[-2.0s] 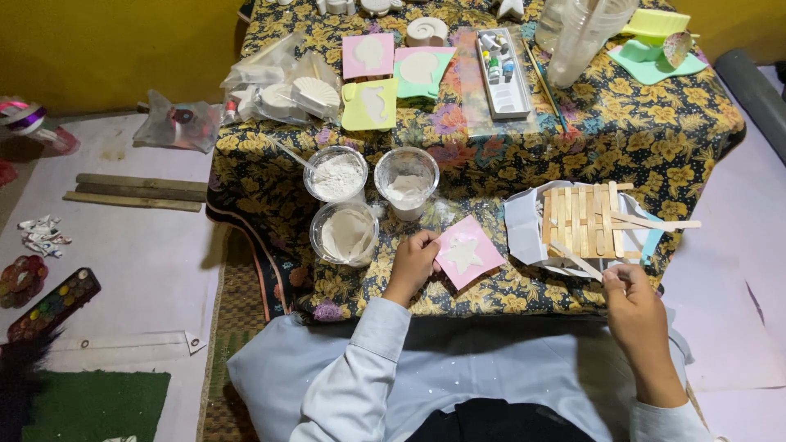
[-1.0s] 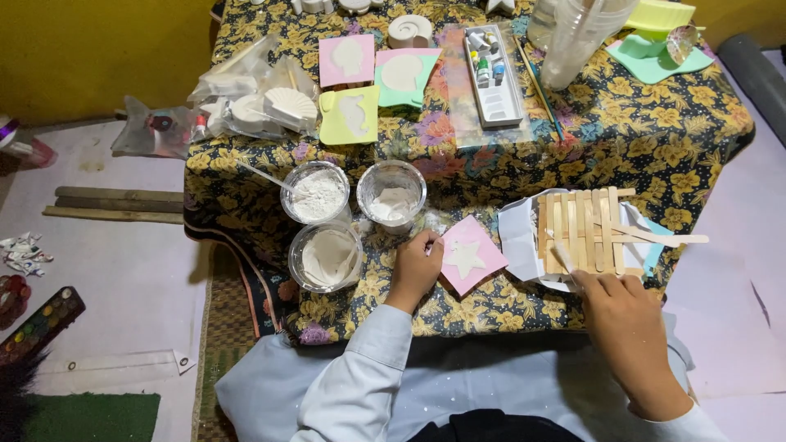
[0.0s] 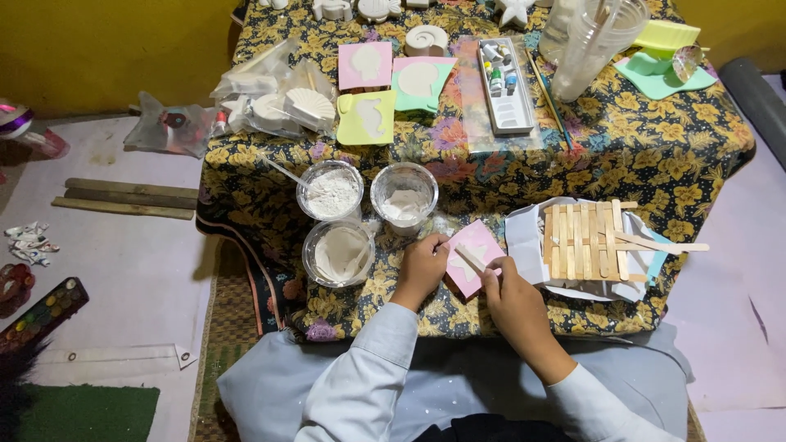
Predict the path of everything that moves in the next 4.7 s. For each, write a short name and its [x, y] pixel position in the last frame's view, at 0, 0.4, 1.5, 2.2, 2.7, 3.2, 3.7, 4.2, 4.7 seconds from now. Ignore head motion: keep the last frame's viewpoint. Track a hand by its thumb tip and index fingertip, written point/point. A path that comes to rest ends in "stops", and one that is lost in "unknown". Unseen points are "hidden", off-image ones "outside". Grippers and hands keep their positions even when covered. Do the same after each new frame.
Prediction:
plaster-coated wooden stick: [473, 260] [477, 259] [473, 262] [472, 258] [472, 257] [476, 254] [482, 251] [484, 260] [590, 273]
right hand: [490, 271]/[492, 273] [496, 269]/[498, 273] [485, 282]/[493, 287] [483, 272]/[489, 277] [484, 277]/[491, 283] [487, 268]/[493, 276] [496, 266]/[501, 272] [503, 269]/[504, 276] [622, 286]/[619, 272]

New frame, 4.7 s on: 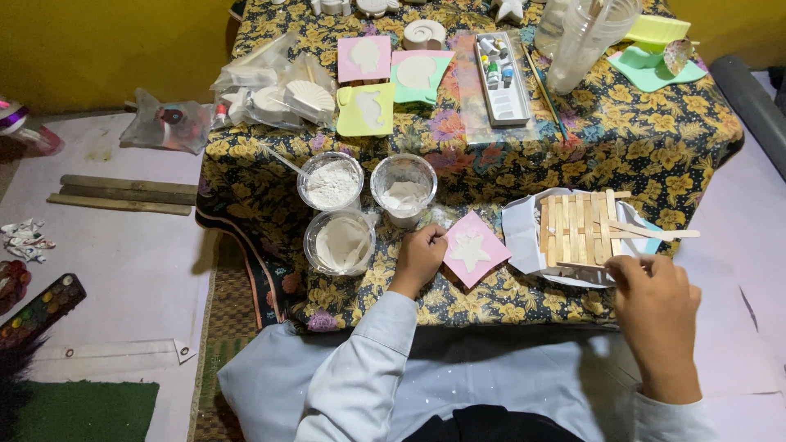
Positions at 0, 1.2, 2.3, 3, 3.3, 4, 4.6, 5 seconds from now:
pink starfish mold: [472, 249] [467, 248] [490, 142] [418, 109] [419, 106] [427, 103] stops
clear plastic bag: hidden hidden hidden hidden hidden hidden [494, 67] [528, 36]
white tray of paint tubes: [501, 79] [501, 79] [501, 79] [501, 79] [501, 79] [501, 79] [494, 71] [525, 73]
left hand: [442, 240]/[447, 246] [440, 242]/[447, 226] [445, 232]/[453, 228] [451, 237]/[456, 229] stops
right hand: [615, 279]/[612, 266] [501, 248]/[495, 217] [518, 139]/[514, 142] [451, 98]/[453, 102] [447, 98]/[450, 95] [467, 116]/[468, 105] [508, 45]/[506, 45] [572, 11]/[562, 15]

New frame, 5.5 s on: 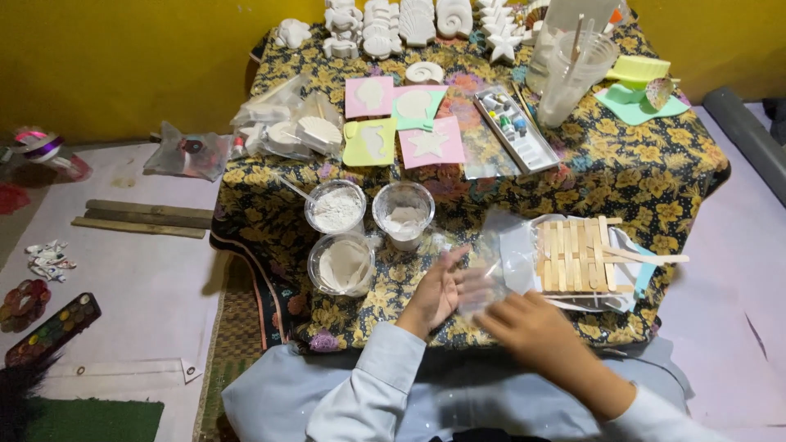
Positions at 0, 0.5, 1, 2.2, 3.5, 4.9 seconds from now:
clear plastic bag: [481, 273] [471, 307] [473, 299] [474, 304] [468, 319] [483, 299]
white plaster spiral shell: [424, 72] [424, 72] [424, 72] [424, 72] [412, 71] [517, 252]
left hand: [448, 253]/[469, 247] [458, 273]/[453, 246] [444, 266]/[459, 259] [486, 276]/[481, 239] [471, 305]/[489, 285] [488, 301]/[493, 260]
right hand: [493, 318]/[480, 316] [471, 354]/[458, 337] [477, 387]/[450, 350] [484, 160]/[473, 144] [410, 78]/[418, 51] [522, 254]/[529, 218]

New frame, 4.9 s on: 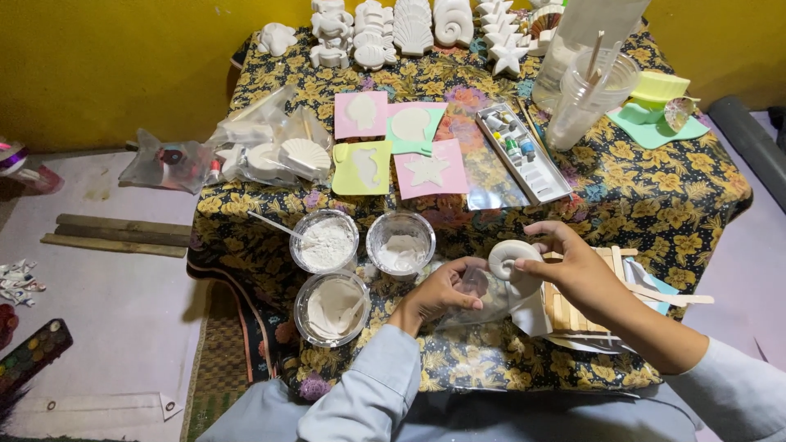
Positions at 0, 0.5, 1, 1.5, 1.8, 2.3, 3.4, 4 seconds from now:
clear plastic bag: [479, 307] [473, 320] [467, 328] [466, 335] [468, 336] [475, 333] [475, 330] [462, 331]
white plaster spiral shell: [513, 262] [516, 266] [503, 273] [489, 270] [490, 270] [494, 263] [491, 267] [484, 264]
left hand: [484, 310]/[489, 267] [482, 296]/[485, 256] [477, 271]/[482, 264] [484, 280]/[484, 262] [482, 268]/[482, 258] [465, 251]/[463, 253] [470, 255]/[469, 268] [464, 251]/[463, 263]
right hand: [519, 264]/[525, 226] [525, 262]/[531, 234] [504, 275]/[507, 242] [493, 270]/[493, 251] [488, 287]/[489, 247] [500, 271]/[500, 237] [498, 275]/[497, 248] [490, 273]/[490, 248]

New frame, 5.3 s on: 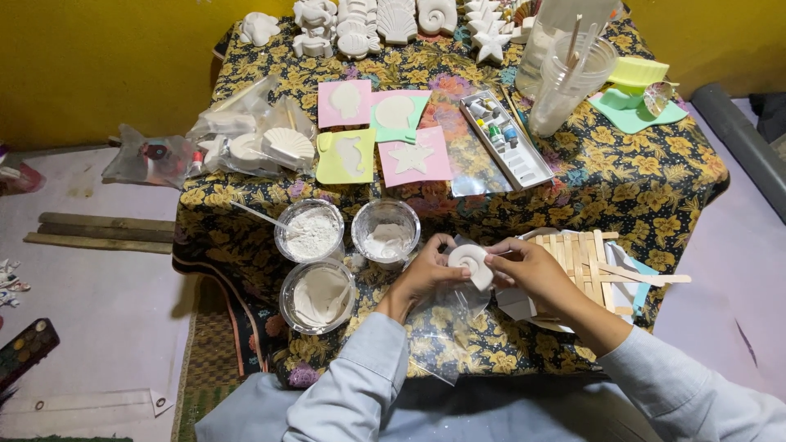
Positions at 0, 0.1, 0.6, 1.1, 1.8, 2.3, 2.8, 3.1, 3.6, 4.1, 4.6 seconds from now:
clear plastic bag: [448, 311] [448, 310] [452, 308] [458, 310] [452, 313] [457, 333] [455, 323] [460, 318] [465, 308] [456, 305] [464, 306]
white plaster spiral shell: [469, 264] [469, 263] [474, 267] [477, 267] [472, 266] [477, 290] [475, 282] [481, 289] [482, 267] [479, 264] [472, 273]
left hand: [472, 273]/[455, 243] [471, 273]/[456, 242] [469, 278]/[467, 241] [473, 272]/[475, 253] [464, 259]/[478, 251] [465, 282]/[486, 272] [465, 284]/[488, 263] [467, 281]/[484, 266] [461, 248]/[476, 254] [464, 256]/[477, 261] [461, 247]/[474, 255]
right hand: [484, 259]/[485, 253] [486, 258]/[487, 255] [499, 263]/[499, 266] [505, 262]/[504, 260] [507, 274]/[499, 245] [513, 273]/[503, 250] [501, 276]/[497, 274] [503, 268]/[498, 268] [491, 266]/[491, 243] [485, 249]/[483, 243] [483, 251]/[478, 252]

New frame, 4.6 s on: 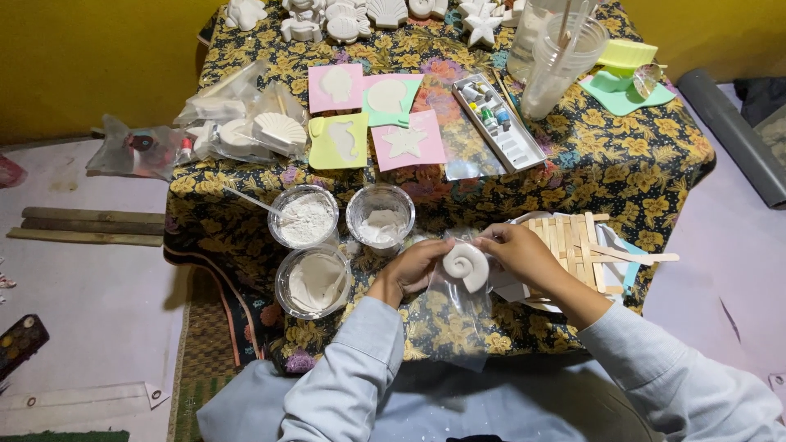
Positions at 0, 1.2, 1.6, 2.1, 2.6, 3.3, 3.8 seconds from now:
clear plastic bag: [458, 298] [452, 276] [470, 250] [497, 232] [513, 252] [512, 241] [501, 249]
white plaster spiral shell: [465, 265] [450, 283] [466, 284] [471, 258] [468, 246] [456, 242] [445, 246]
left hand: [454, 239]/[468, 247] [449, 232]/[464, 231] [461, 253]/[476, 244] [463, 256]/[464, 236] [451, 227]/[453, 232] [457, 242]/[462, 227] [453, 246]/[463, 221]
right hand: [476, 243]/[472, 244] [466, 252]/[462, 246] [485, 214]/[481, 210] [534, 192]/[536, 184] [574, 247]/[578, 245] [597, 240]/[608, 228] [516, 132]/[503, 116]

